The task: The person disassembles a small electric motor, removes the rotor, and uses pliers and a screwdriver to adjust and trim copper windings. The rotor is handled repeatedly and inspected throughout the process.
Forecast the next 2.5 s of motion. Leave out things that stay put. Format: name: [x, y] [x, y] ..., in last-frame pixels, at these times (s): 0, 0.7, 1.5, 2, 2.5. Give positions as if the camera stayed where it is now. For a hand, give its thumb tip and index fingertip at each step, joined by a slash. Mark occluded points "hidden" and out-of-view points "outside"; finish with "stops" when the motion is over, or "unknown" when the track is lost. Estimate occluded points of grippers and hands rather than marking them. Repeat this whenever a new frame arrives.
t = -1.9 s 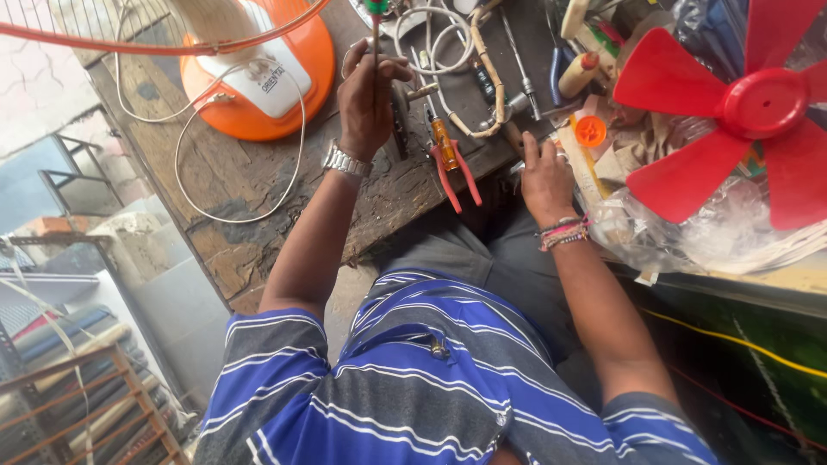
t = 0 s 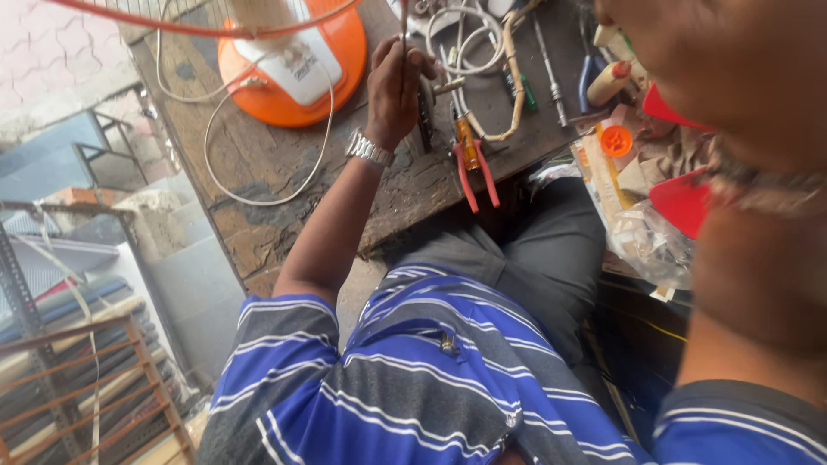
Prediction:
fan motor housing with copper-wound core and shaft: [421, 101] [416, 109] [423, 137] [414, 110] [418, 110]
long screwdriver with red and green handle: [403, 32] [391, 55] [538, 240] [513, 189] [520, 143]
left hand: [417, 56]/[427, 66] [414, 90]/[414, 79] [480, 201]/[493, 176] [417, 101]/[367, 57] [418, 88]/[404, 75]

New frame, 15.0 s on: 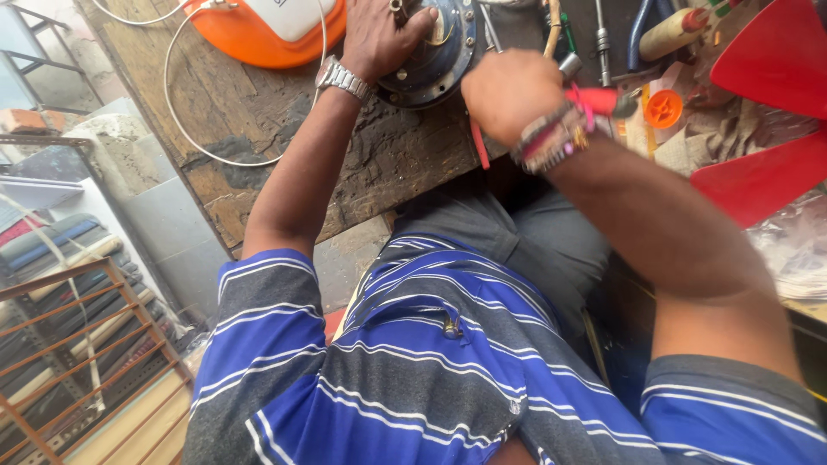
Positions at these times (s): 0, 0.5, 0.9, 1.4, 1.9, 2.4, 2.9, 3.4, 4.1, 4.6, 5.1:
long screwdriver with red and green handle: [575, 99] [552, 135] [540, 146] [594, 84] [587, 148] [616, 115] [616, 112] [616, 112] [616, 112] [616, 112] [617, 98]
small green screwdriver: hidden hidden hidden hidden hidden hidden hidden hidden hidden [479, 12] [474, 261]
left hand: [430, 14]/outside [448, 30]/outside [428, 55]/outside [421, 47]/[408, 34] [419, 61]/[390, 1] [409, 37]/[395, 14] outside outside outside [454, 17]/[466, 6] [462, 258]/[479, 256]
right hand: [492, 98]/[495, 100] [509, 116]/[491, 104] [512, 132]/[496, 108] [503, 95]/[505, 96] [538, 124]/[537, 103] [557, 49]/[570, 19] [567, 24]/outside [548, 36]/[555, 10] [551, 34]/[558, 11] [555, 46]/[563, 29] [557, 45]/[558, 28]

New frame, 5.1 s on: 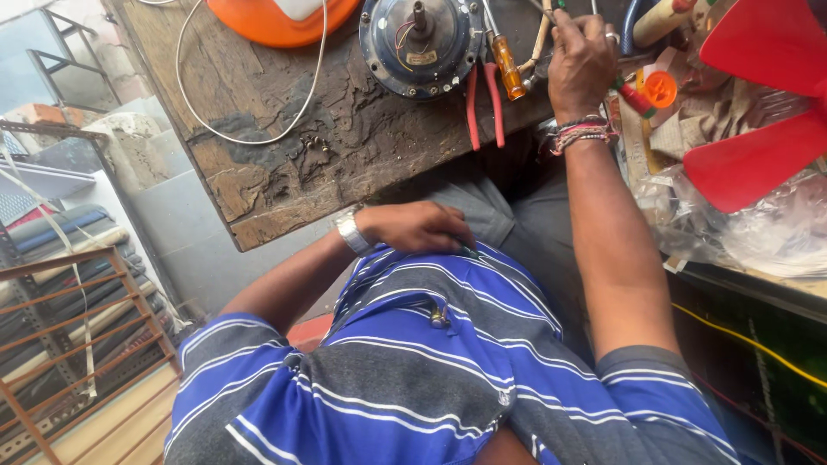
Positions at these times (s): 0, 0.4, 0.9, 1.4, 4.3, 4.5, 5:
fan motor housing with copper-wound core and shaft: [420, 41] [420, 41] [420, 41] [420, 41] [420, 41] [422, 61] [430, 61]
long screwdriver with red and green handle: [618, 85] [600, 61] [592, 55] [591, 39] hidden [575, 68] [575, 68]
small green screwdriver: [467, 252] [340, 94] [317, 55] [322, 49] [586, 41] hidden hidden
left hand: [454, 249]/[472, 247] [357, 100]/[361, 83] [329, 55]/[327, 45] [337, 51]/[338, 40] [483, 76]/[482, 50] [412, 71]/[386, 38] [418, 35]/[405, 39]
right hand: [556, 29]/[558, 11] [534, 47]/[534, 38] [528, 45]/[528, 34] [525, 40]/[526, 34] [572, 62]/[577, 38] [519, 129]/[521, 108] [494, 162]/[488, 149]

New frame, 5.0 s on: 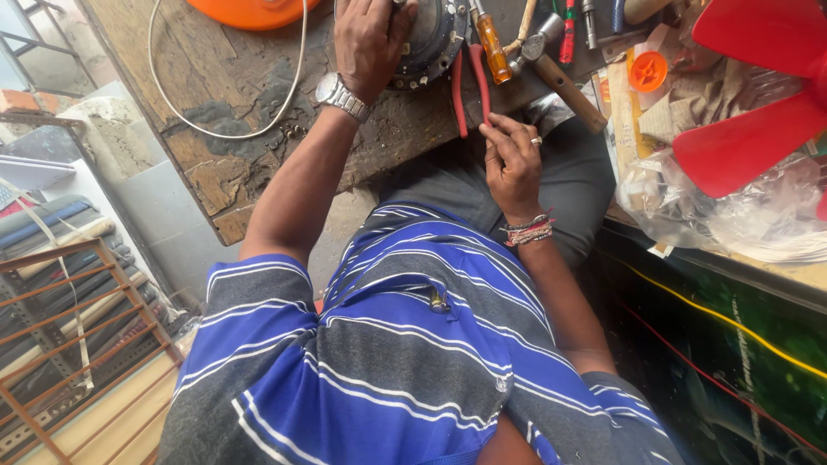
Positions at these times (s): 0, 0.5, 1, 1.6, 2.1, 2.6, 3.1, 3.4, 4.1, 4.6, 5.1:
fan motor housing with copper-wound core and shaft: [420, 34] [327, 27] [327, 51] [335, 56] [326, 70] [392, 96] [437, 75] [455, 77] [459, 78] stops
round motor cover with yellow ring: hidden [411, 38] [411, 38] [418, 36] [409, 8] [404, 22] [390, 24] [379, 26] hidden hidden hidden
red-handled pliers: [469, 83] [470, 74] [474, 72] [481, 69] [481, 69] [481, 69] [481, 69] hidden hidden hidden hidden
left hand: [407, 4]/[393, 9] outside [283, 46]/[317, 32] [291, 54]/[323, 40] [286, 71]/[316, 64] [367, 49]/[373, 74] unknown
right hand: [488, 138]/[481, 124] [454, 144]/[453, 121] [481, 101]/[472, 94] [434, 81]/[420, 90] [437, 32]/[437, 18] [439, 102]/[463, 36] [459, 108]/[476, 66] [487, 97]/[503, 62] stops

